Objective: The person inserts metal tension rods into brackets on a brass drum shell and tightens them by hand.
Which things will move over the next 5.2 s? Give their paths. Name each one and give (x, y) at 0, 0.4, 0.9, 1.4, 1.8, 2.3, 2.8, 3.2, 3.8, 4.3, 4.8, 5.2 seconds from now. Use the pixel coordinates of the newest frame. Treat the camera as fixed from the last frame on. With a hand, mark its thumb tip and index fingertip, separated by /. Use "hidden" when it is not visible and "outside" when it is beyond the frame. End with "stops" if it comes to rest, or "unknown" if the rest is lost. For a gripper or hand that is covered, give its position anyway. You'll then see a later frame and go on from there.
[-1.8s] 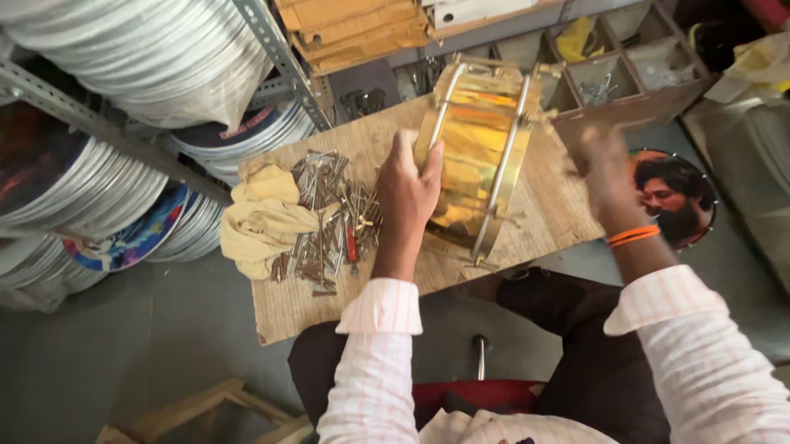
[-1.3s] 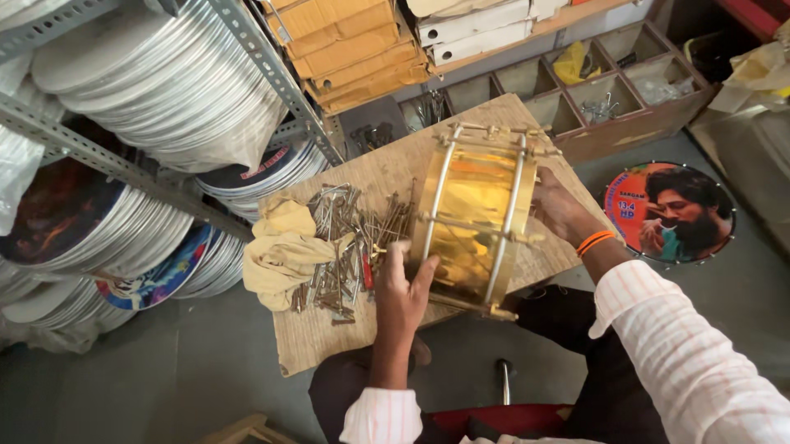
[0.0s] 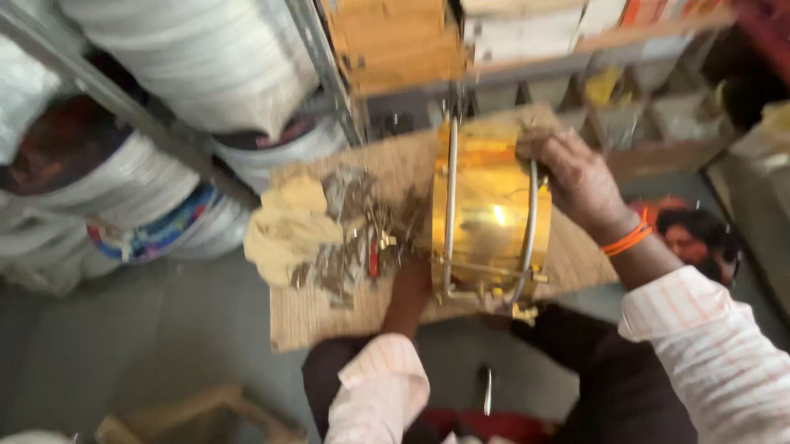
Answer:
brass drum: (490, 212) (487, 236) (481, 231) (505, 223) (514, 241) (521, 261) (518, 269) (516, 268) (510, 260) (506, 254) (503, 242) (480, 251)
left hand: (433, 269)/(432, 258) (428, 236)/(430, 232) (451, 264)/(441, 271) (497, 322)/(476, 314) (526, 244)/(519, 235) (597, 192)/(568, 195) (601, 194)/(570, 202) (590, 185)/(556, 192) (591, 179)/(565, 187) (598, 169)/(568, 179) (343, 227)/(348, 234) (379, 301)/(385, 306)
right hand: (537, 168)/(524, 154) (557, 203)/(566, 175) (518, 246)/(529, 233) (554, 302)/(568, 279) (568, 302)/(580, 287) (566, 286)/(579, 275) (542, 279)/(576, 272) (539, 268)/(578, 264) (541, 284)/(576, 280) (550, 277)/(582, 277) (556, 272)/(573, 268) (507, 202)/(523, 208)

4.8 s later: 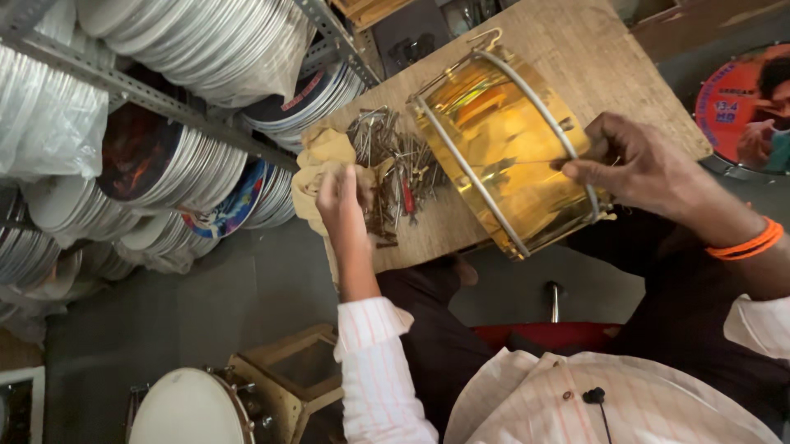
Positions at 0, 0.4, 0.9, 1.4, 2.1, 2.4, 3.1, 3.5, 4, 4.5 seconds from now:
brass drum: (511, 150) (481, 170) (482, 178) (473, 137) (480, 134) (481, 133) (484, 136) (490, 137) stops
left hand: (352, 167)/(359, 172) (408, 235)/(414, 239) (380, 213)/(378, 213) (419, 175)/(412, 166) (389, 169)/(382, 166) (422, 173)/(421, 169) (406, 166)/(408, 158) (403, 169)/(405, 167) (409, 172)/(405, 173) (390, 176)/(394, 182)
right hand: (571, 170)/(593, 163) (510, 106)/(533, 111) (487, 83)/(485, 86) (520, 82)/(513, 85) (519, 81)/(515, 85) (516, 77)/(512, 82) (521, 68)/(518, 75) (517, 62)/(516, 72) (524, 53)/(524, 65) (533, 31)/(539, 39)

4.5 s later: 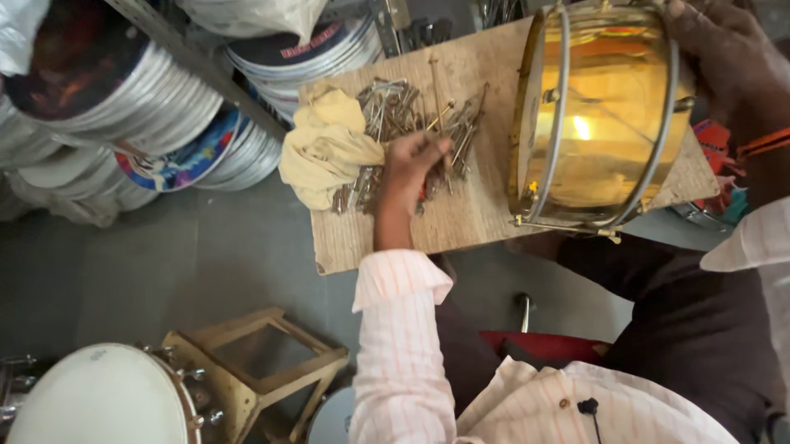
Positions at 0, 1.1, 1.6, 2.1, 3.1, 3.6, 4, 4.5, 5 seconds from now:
brass drum: (601, 117) (655, 115) stops
brass tension rod: (439, 117) (554, 276) hidden hidden (585, 297) (593, 304) (578, 301) (560, 319) (572, 320)
brass wing nut: hidden hidden hidden hidden (647, 340) (663, 351) hidden hidden hidden
left hand: (446, 143)/(447, 150) (576, 277)/(564, 284) unknown
right hand: (683, 11)/(670, 26) (624, 318)/(599, 318) (603, 318)/(610, 344) (627, 343)/(626, 363) (654, 328)/(645, 358) (660, 331)/(655, 361) (659, 332)/(655, 361) (613, 347)/(603, 347) (644, 337)/(651, 359)

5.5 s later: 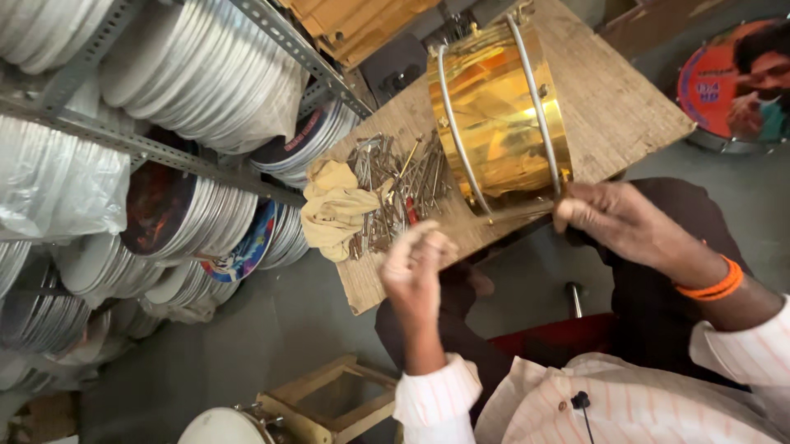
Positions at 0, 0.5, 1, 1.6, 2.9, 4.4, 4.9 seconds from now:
brass tension rod: (440, 218) (396, 157) (403, 156) (449, 134) (496, 120) (492, 126) (492, 127)
left hand: (435, 237)/(434, 225) (360, 181)/(357, 174) (362, 174)/(361, 168) (396, 144)/(399, 143) (436, 134)/(438, 135) (477, 141)/(481, 146) (475, 140)/(480, 159)
right hand: (564, 208)/(571, 231) (603, 168)/(605, 198) (592, 166)/(595, 185) (572, 186)/(591, 192) (533, 133)/(561, 110) (535, 108)/(570, 125) (534, 116)/(557, 77)

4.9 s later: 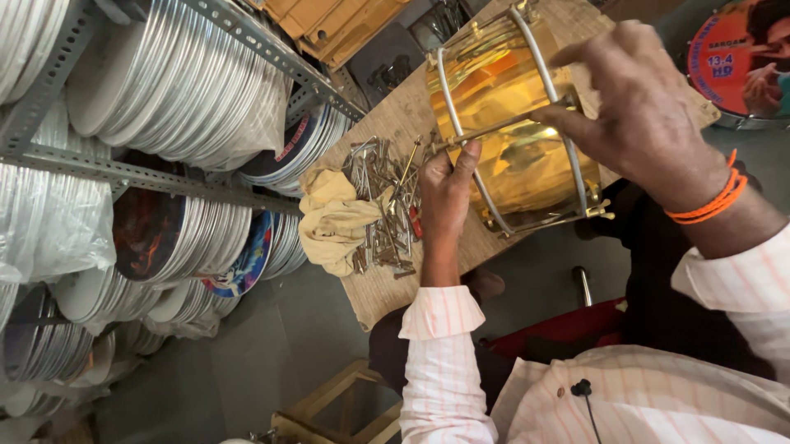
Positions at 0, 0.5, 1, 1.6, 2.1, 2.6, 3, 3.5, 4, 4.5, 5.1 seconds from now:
brass drum: (512, 126) (509, 124) (509, 125) (514, 122) (509, 122) (510, 122) (511, 123) (526, 146) (518, 149) stops
brass tension rod: (490, 128) (481, 128) (482, 125) (528, 101) (528, 115) (530, 115) (532, 114) (561, 112) (519, 151) (525, 134) (536, 123)
left hand: (473, 144)/(480, 163) (472, 142)/(478, 162) (472, 141)/(476, 163) (529, 117)/(526, 92) (518, 123)/(517, 110) (518, 123)/(515, 109) (520, 122)/(518, 110) (552, 103)/(553, 95) (619, 33)/(563, 68) (594, 28)/(572, 35) (592, 27)/(570, 37)
right hand: (537, 121)/(561, 74) (506, 126)/(511, 112) (513, 121)/(524, 105) (554, 137)/(580, 105) (531, 133)/(570, 125) (532, 135)/(541, 122) (538, 128)/(536, 123) (560, 144)/(569, 125) (573, 153)/(600, 139) (561, 148)/(595, 139) (591, 124)/(591, 113)

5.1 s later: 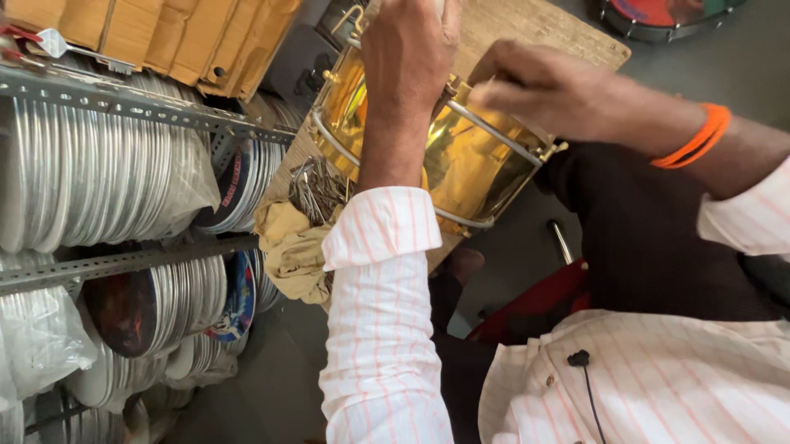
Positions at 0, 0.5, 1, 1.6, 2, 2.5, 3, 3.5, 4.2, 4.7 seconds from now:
brass wing nut: hidden (522, 48) (473, 61) stops
right hand: (485, 97)/(488, 80) (531, 58)/(537, 40) (492, 55)/(489, 42) (484, 57)/(470, 34) (489, 50)/(475, 47) (478, 26)/(479, 46) (475, 35)/(474, 38) (500, 63)/(494, 27) (479, 50)/(487, 51) (499, 43)/(478, 44)

